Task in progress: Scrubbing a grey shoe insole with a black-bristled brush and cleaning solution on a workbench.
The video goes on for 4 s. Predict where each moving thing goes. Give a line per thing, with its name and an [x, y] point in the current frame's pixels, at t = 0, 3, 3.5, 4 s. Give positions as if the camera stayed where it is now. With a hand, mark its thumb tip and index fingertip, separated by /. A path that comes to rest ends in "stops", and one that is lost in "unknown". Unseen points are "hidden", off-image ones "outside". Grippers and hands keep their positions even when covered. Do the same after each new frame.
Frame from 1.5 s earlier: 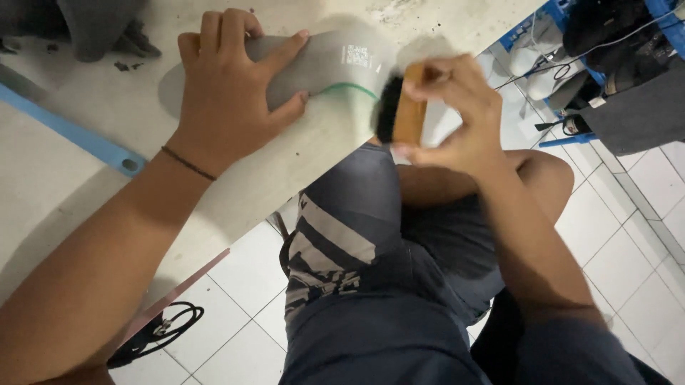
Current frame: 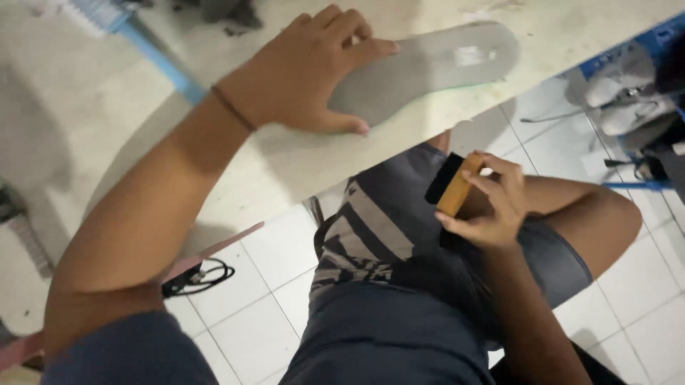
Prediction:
grey shoe insole: [405, 73] hidden hidden [415, 56]
wooden brush with black bristles: [454, 184] [366, 122] [340, 107] [321, 102]
right hand: [437, 207]/[472, 171] [372, 142]/[381, 88] [341, 140]/[349, 86] [309, 146]/[309, 93]

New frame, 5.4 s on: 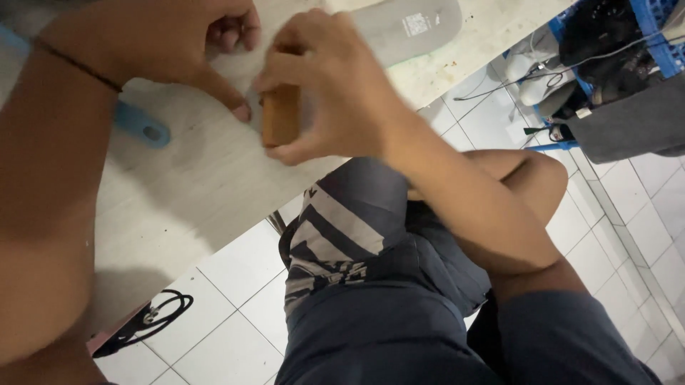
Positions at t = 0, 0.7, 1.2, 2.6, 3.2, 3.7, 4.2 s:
grey shoe insole: [366, 38] [355, 31] [334, 50] [331, 64] [338, 50] [337, 69] [333, 70]
wooden brush with black bristles: [280, 105] [279, 137] [280, 74] hidden [299, 72] [310, 40] hidden
left hand: [243, 121]/[241, 53] [242, 119]/[236, 51] [247, 118]/[246, 51] [251, 110]/[286, 20] [254, 108]/[282, 17] [251, 110]/[285, 20] [250, 114]/[292, 22]
right hand: [275, 148]/[263, 95] [283, 167]/[260, 122] [269, 130]/[265, 64] unknown

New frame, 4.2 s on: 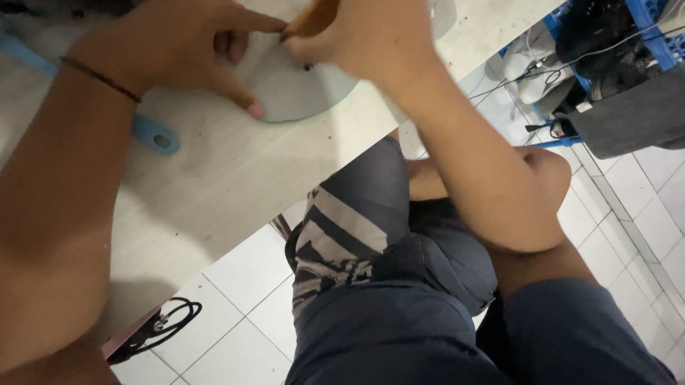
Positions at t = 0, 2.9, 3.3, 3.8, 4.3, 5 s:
grey shoe insole: [334, 73] [356, 57] [368, 57] [362, 56] stops
wooden brush with black bristles: hidden [446, 120] [425, 194] [418, 194] [427, 189] [429, 190]
left hand: [255, 118]/[293, 28] [309, 126]/[319, 32] [295, 100]/[310, 44] [289, 102]/[304, 42] stops

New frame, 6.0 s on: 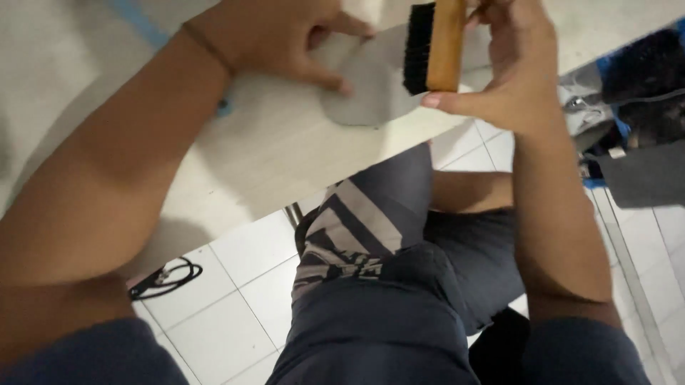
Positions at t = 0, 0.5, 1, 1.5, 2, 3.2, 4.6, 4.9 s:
grey shoe insole: [398, 64] [428, 55] [422, 63] [429, 58] [431, 54] [424, 78] [437, 80] [428, 86]
wooden brush with black bristles: [435, 45] [395, 52] [390, 50] [354, 101] [350, 111] [383, 101] [358, 92] [372, 92]
left hand: [346, 98]/[371, 33] [346, 101]/[371, 40] [319, 119]/[374, 2] [316, 118]/outside [317, 119]/[378, 5] [337, 87]/[356, 34] [316, 117]/[345, 51] [316, 116]/[368, 41]
right hand: [420, 105]/[459, 1] [361, 118]/[389, 49] [359, 102]/[397, 47] [348, 149]/[368, 91] [345, 162]/[355, 95] [387, 143]/[389, 73] [350, 145]/[364, 86] [365, 133]/[383, 80]

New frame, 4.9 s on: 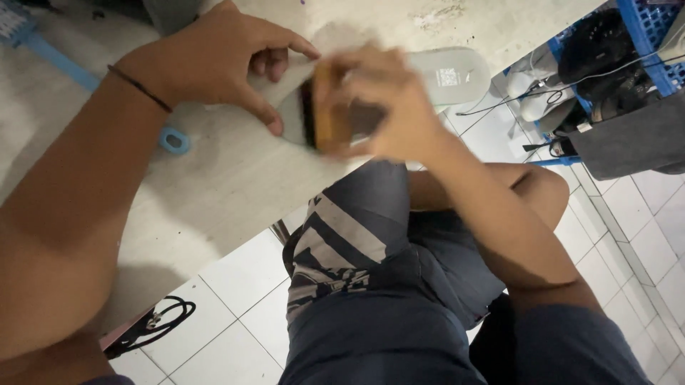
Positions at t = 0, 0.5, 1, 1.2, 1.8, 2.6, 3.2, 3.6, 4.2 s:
grey shoe insole: [380, 94] [385, 97] [392, 88] [383, 95] [382, 94] [385, 78] [386, 83] [389, 81] [394, 84]
wooden brush with black bristles: [323, 109] [346, 102] [364, 89] [351, 122] [319, 126] [300, 115] [311, 123] [356, 80] [362, 92]
left hand: [275, 139]/[316, 59] [280, 136]/[316, 73] [280, 133]/[318, 70] [280, 136]/[317, 75] [285, 136]/[309, 60] [286, 130]/[303, 58] [278, 130]/[314, 44] [297, 119]/[318, 53] [300, 117]/[324, 64]
right hand: [324, 149]/[332, 97] [349, 150]/[358, 105] [363, 133]/[375, 85] [352, 162]/[358, 110] [325, 176]/[325, 123] [300, 164]/[302, 108] [315, 168]/[303, 112] [356, 126]/[361, 82] [368, 139]/[373, 90]

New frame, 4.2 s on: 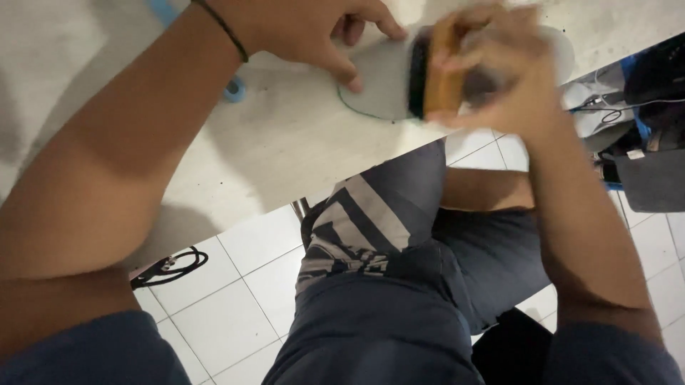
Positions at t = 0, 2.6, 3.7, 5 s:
grey shoe insole: [469, 71] [457, 69] [462, 64] [469, 41]
wooden brush with black bristles: [436, 73] [556, 65] [633, 69] [547, 163]
left hand: [359, 88]/[397, 35] [360, 124]/[376, 54] [363, 125]/[389, 46] [413, 114]/[419, 23]
right hand: [428, 125]/[449, 72] [521, 111]/[564, 63] [605, 92]/[663, 75] [563, 171]/[563, 162]

